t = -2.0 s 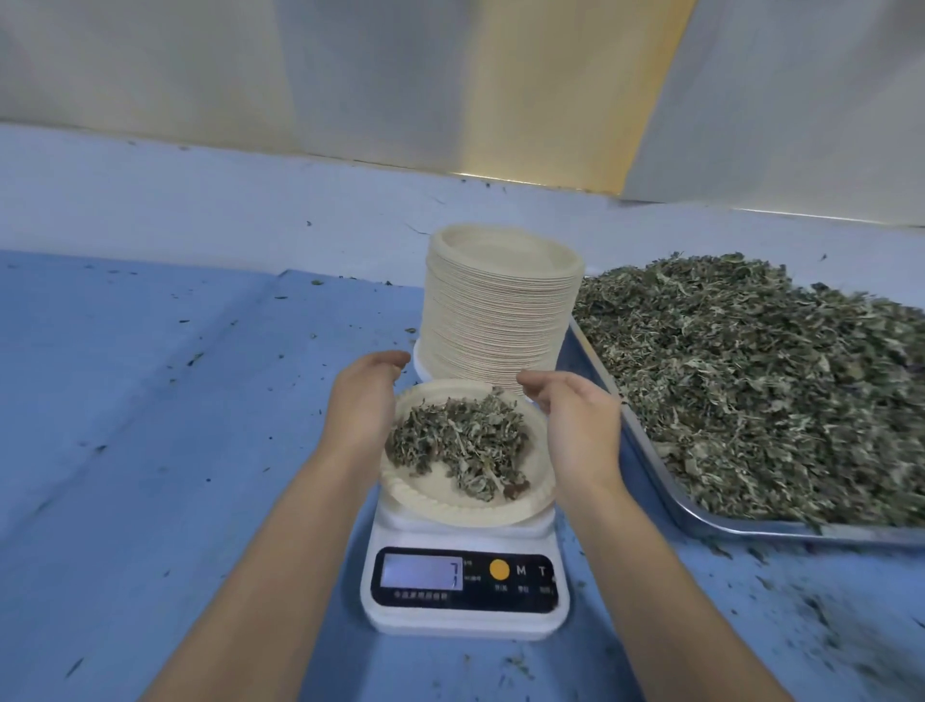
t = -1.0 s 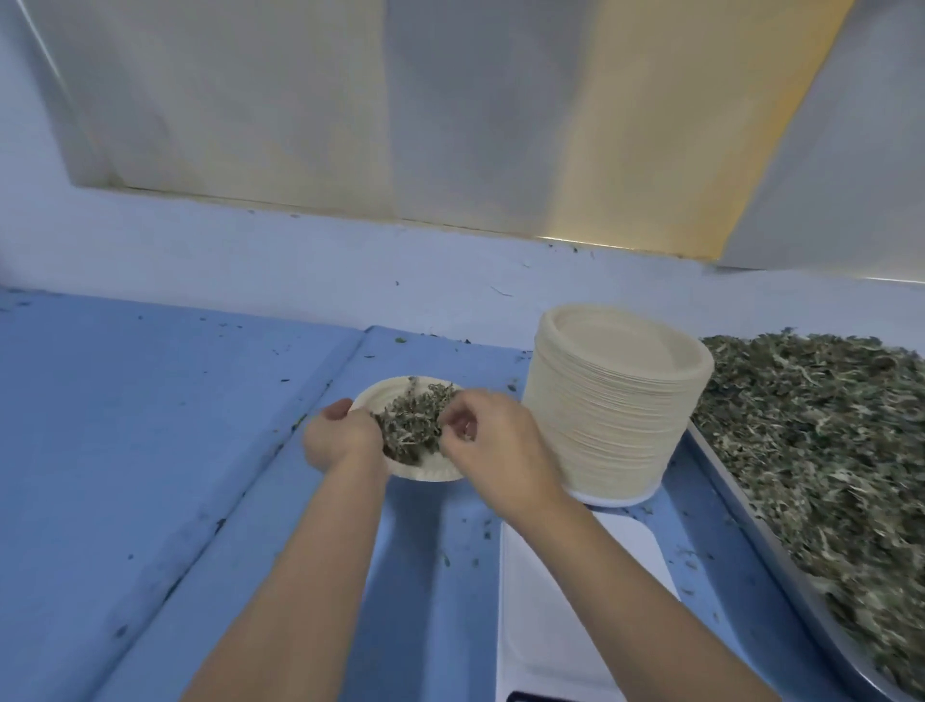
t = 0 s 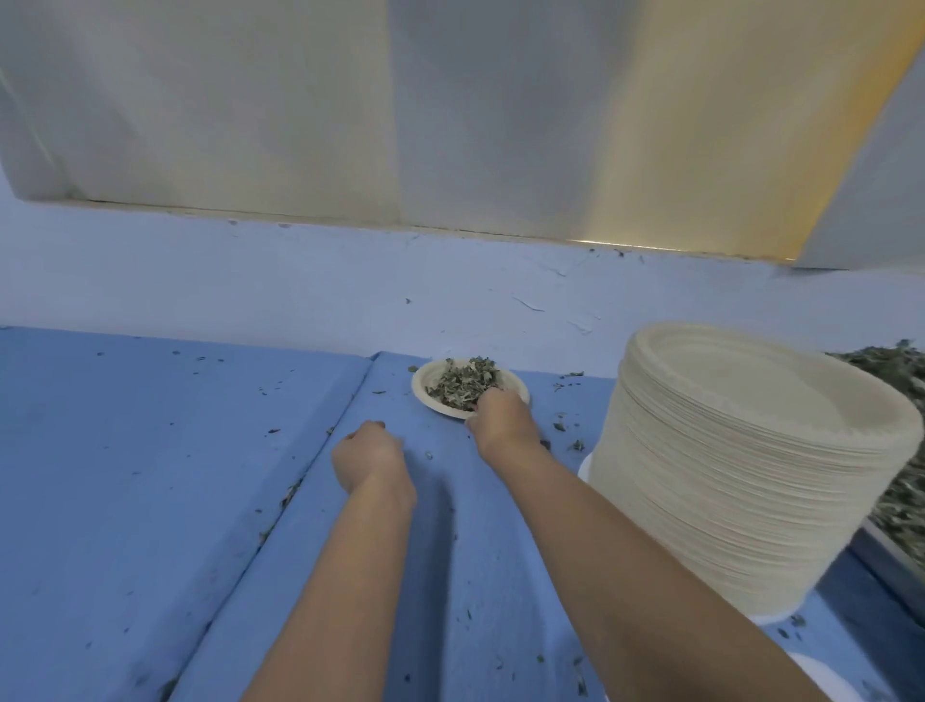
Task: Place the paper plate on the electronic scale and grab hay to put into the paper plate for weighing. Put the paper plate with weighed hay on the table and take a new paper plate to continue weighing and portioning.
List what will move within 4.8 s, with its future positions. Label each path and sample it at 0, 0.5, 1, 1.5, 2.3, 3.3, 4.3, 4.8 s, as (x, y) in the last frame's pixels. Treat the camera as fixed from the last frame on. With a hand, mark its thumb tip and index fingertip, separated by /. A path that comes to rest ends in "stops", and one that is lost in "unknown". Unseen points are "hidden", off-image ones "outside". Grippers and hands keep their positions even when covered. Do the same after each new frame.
beige paper plate: (770, 382) (770, 382) (770, 382) (770, 382) (779, 372) (904, 683) outside outside
right hand: (483, 418)/(480, 422) (460, 397)/(459, 405) (454, 407)/(457, 415) (736, 329)/(691, 306) (801, 416)/(733, 402) outside outside outside

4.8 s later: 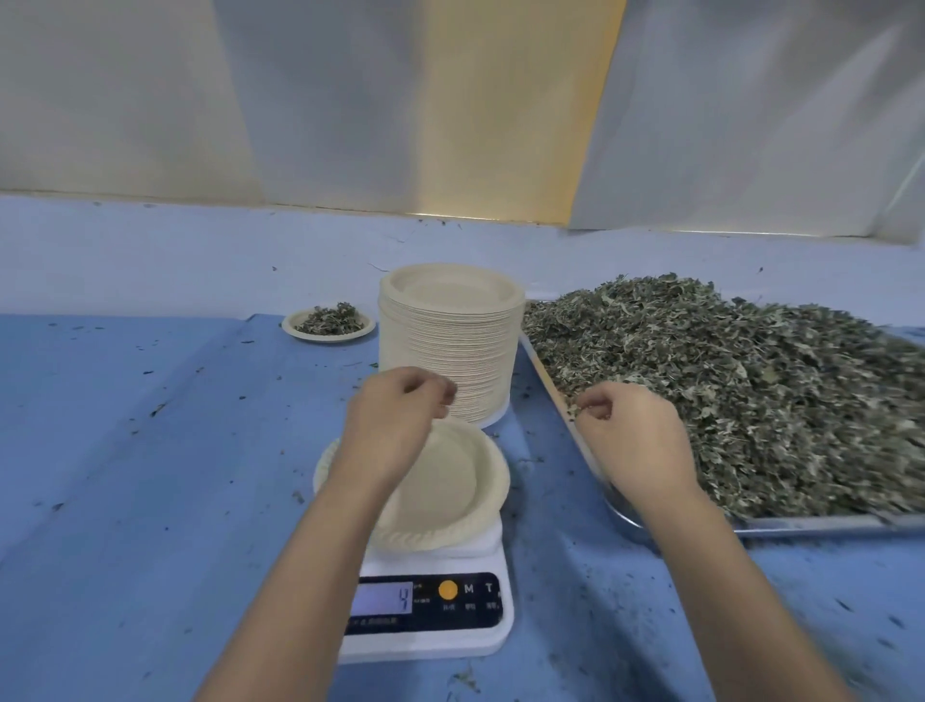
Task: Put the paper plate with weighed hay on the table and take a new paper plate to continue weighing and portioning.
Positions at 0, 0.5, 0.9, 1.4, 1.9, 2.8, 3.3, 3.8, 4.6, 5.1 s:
handful of dried hay: hidden hidden hidden (642, 429) (645, 412) (532, 344) (419, 377) (413, 396) (350, 385) (353, 387)
left hand: (437, 380)/(464, 387) (581, 407)/(610, 413) (584, 413)/(599, 414) (603, 389)/(600, 398) (604, 384)/(632, 389) (499, 308)/(534, 313) (400, 330)/(419, 355) (390, 370)/(395, 377) (328, 348)/(338, 351) (332, 346)/(342, 356)
right hand: (589, 408)/(575, 400) (638, 502)/(598, 449) (638, 474)/(617, 443) (642, 423)/(648, 408) (669, 377)/(645, 400) (544, 314)/(538, 315) (409, 353)/(408, 350) (430, 360)/(415, 363) (372, 416)/(364, 425) (445, 370)/(421, 347)

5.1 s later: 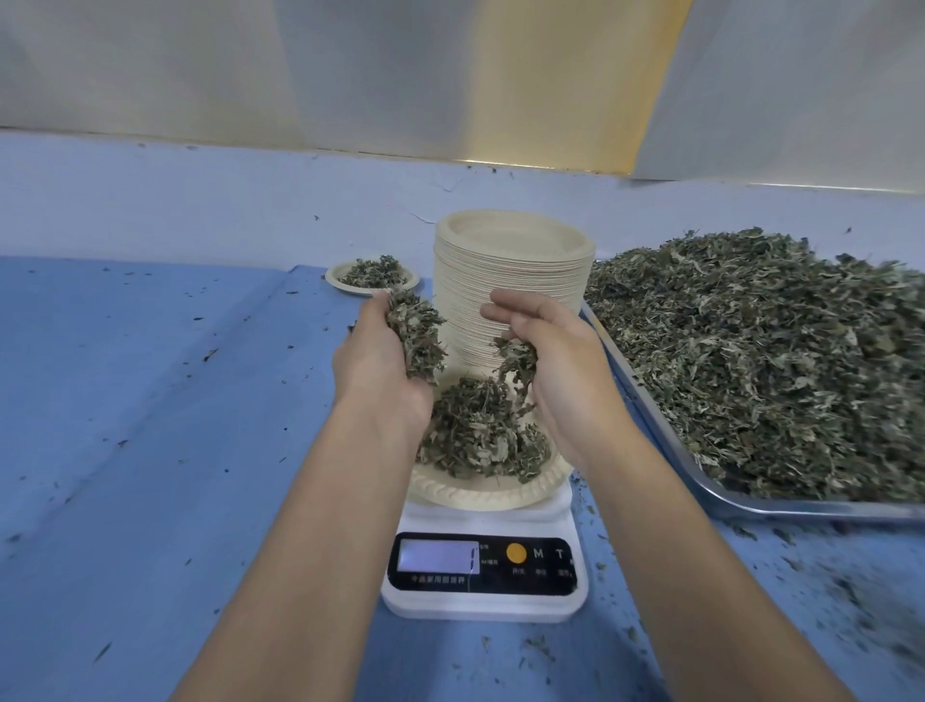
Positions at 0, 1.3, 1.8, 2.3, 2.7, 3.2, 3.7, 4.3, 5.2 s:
handful of dried hay: (415, 336) (428, 339) (434, 341) (450, 346) (417, 346) (420, 348) (436, 344) (438, 344) (409, 345)
left hand: (393, 291)/(405, 301) (407, 294)/(422, 304) (413, 296)/(424, 305) (439, 297)/(445, 307) (399, 301)/(404, 308) (400, 295)/(399, 308) (429, 301)/(441, 306) (423, 298)/(427, 303) (388, 300)/(405, 314)
right hand: (515, 322)/(490, 295) (496, 345)/(468, 315) (468, 343)/(457, 311) (452, 338)/(450, 325) (482, 325)/(489, 316) (478, 341)/(477, 347) (431, 348)/(430, 325) (444, 362)/(433, 346) (481, 332)/(487, 318)

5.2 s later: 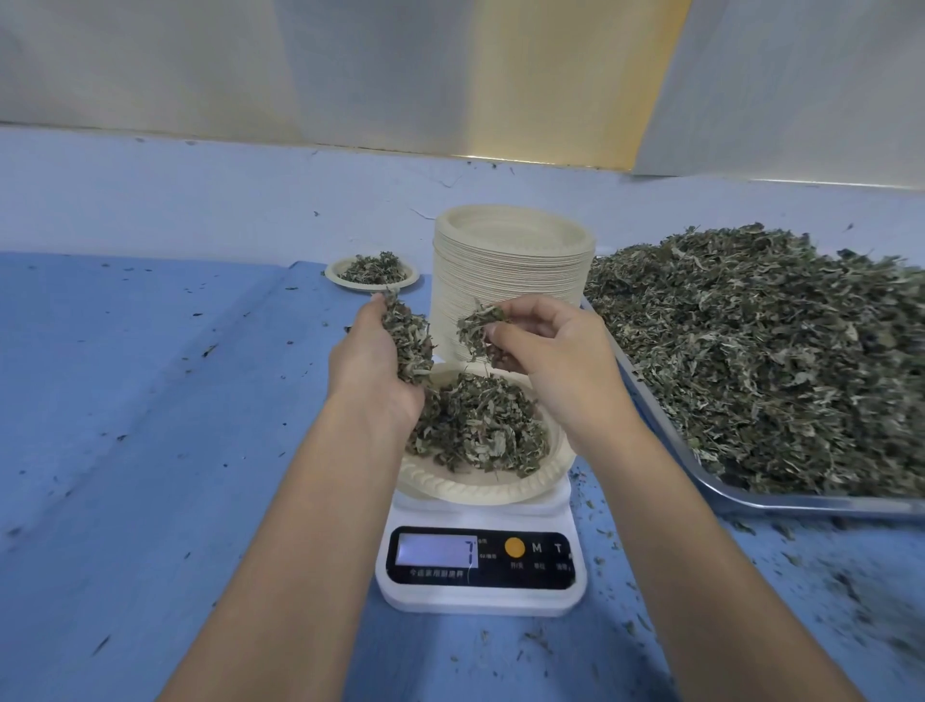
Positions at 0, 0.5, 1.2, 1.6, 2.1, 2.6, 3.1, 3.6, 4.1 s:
beige paper plate: (481, 433) (481, 433) (481, 433) (481, 433) (481, 433) (481, 433) (481, 433) (481, 433) (458, 423)
handful of dried hay: (408, 340) (407, 339) (553, 321) (707, 353) hidden hidden hidden hidden hidden
left hand: (387, 295)/(403, 308) (385, 296)/(400, 310) (536, 269)/(549, 274) (683, 318)/(668, 338) (732, 308)/(737, 329) (703, 313)/(725, 320) (508, 309)/(511, 277) (364, 351)/(372, 343) (380, 350)/(396, 349)
right hand: (480, 326)/(486, 312) (490, 325)/(489, 334) (581, 301)/(578, 306) (729, 351)/(716, 369) (781, 366)/(737, 343) (698, 361)/(696, 331) (560, 332)/(537, 321) (558, 364)/(535, 346) (535, 357)/(512, 339)

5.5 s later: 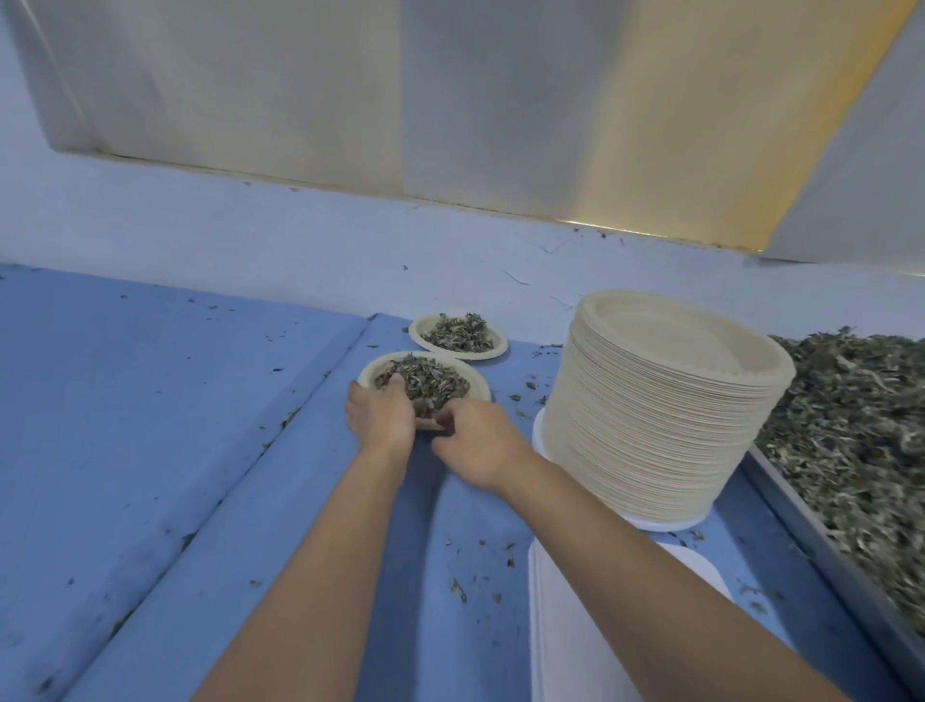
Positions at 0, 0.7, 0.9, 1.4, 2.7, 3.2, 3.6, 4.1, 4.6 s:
beige paper plate: (684, 336) (684, 336) (684, 336) (684, 336) (694, 332) (657, 333) (726, 407) (686, 597) (667, 636)
left hand: (389, 375)/(356, 383) (390, 387)/(402, 387) (396, 386)/(410, 389) (396, 403)/(401, 392) (557, 396)/(583, 407) (552, 347)/(580, 399) (576, 388)/(592, 401) (549, 498)/(564, 519) (525, 503)/(510, 551)
right hand: (442, 438)/(439, 433) (436, 434)/(447, 426) (435, 435)/(445, 429) (466, 429)/(459, 418) (677, 353)/(638, 336) (634, 436)/(604, 402) (882, 382)/(920, 317) (747, 537)/(762, 541) (755, 544)/(779, 595)

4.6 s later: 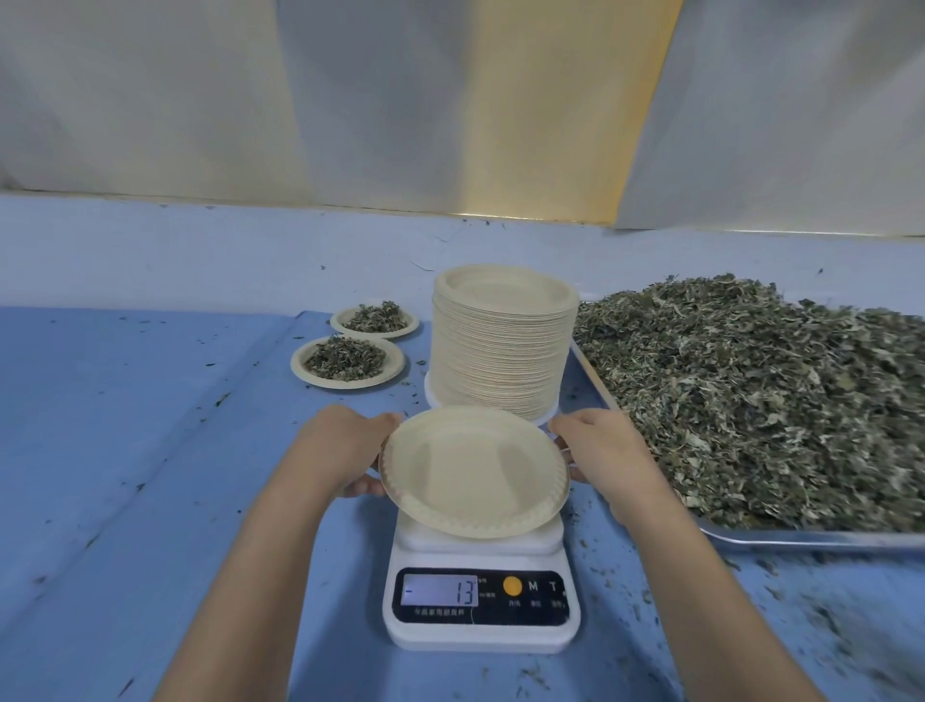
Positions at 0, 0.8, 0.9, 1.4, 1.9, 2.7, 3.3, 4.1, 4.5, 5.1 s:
handful of dried hay: hidden hidden hidden hidden hidden (690, 462) (700, 424) (623, 374) (485, 383) (482, 401)
left hand: (391, 413)/(387, 451) (401, 417)/(399, 431) (400, 418)/(402, 433) (403, 385)/(409, 384) (637, 383)/(676, 391) (639, 409)/(659, 408) (656, 392)/(684, 399) (591, 346)/(618, 337) (450, 357)/(475, 347) (434, 375)/(445, 367)
right hand: (551, 419)/(562, 445) (565, 426)/(570, 445) (556, 431)/(563, 445) (580, 413)/(576, 433) (675, 456)/(648, 419) (686, 471)/(669, 446) (710, 392)/(710, 385) (631, 347)/(632, 340) (482, 371)/(482, 354) (490, 390)/(472, 368)

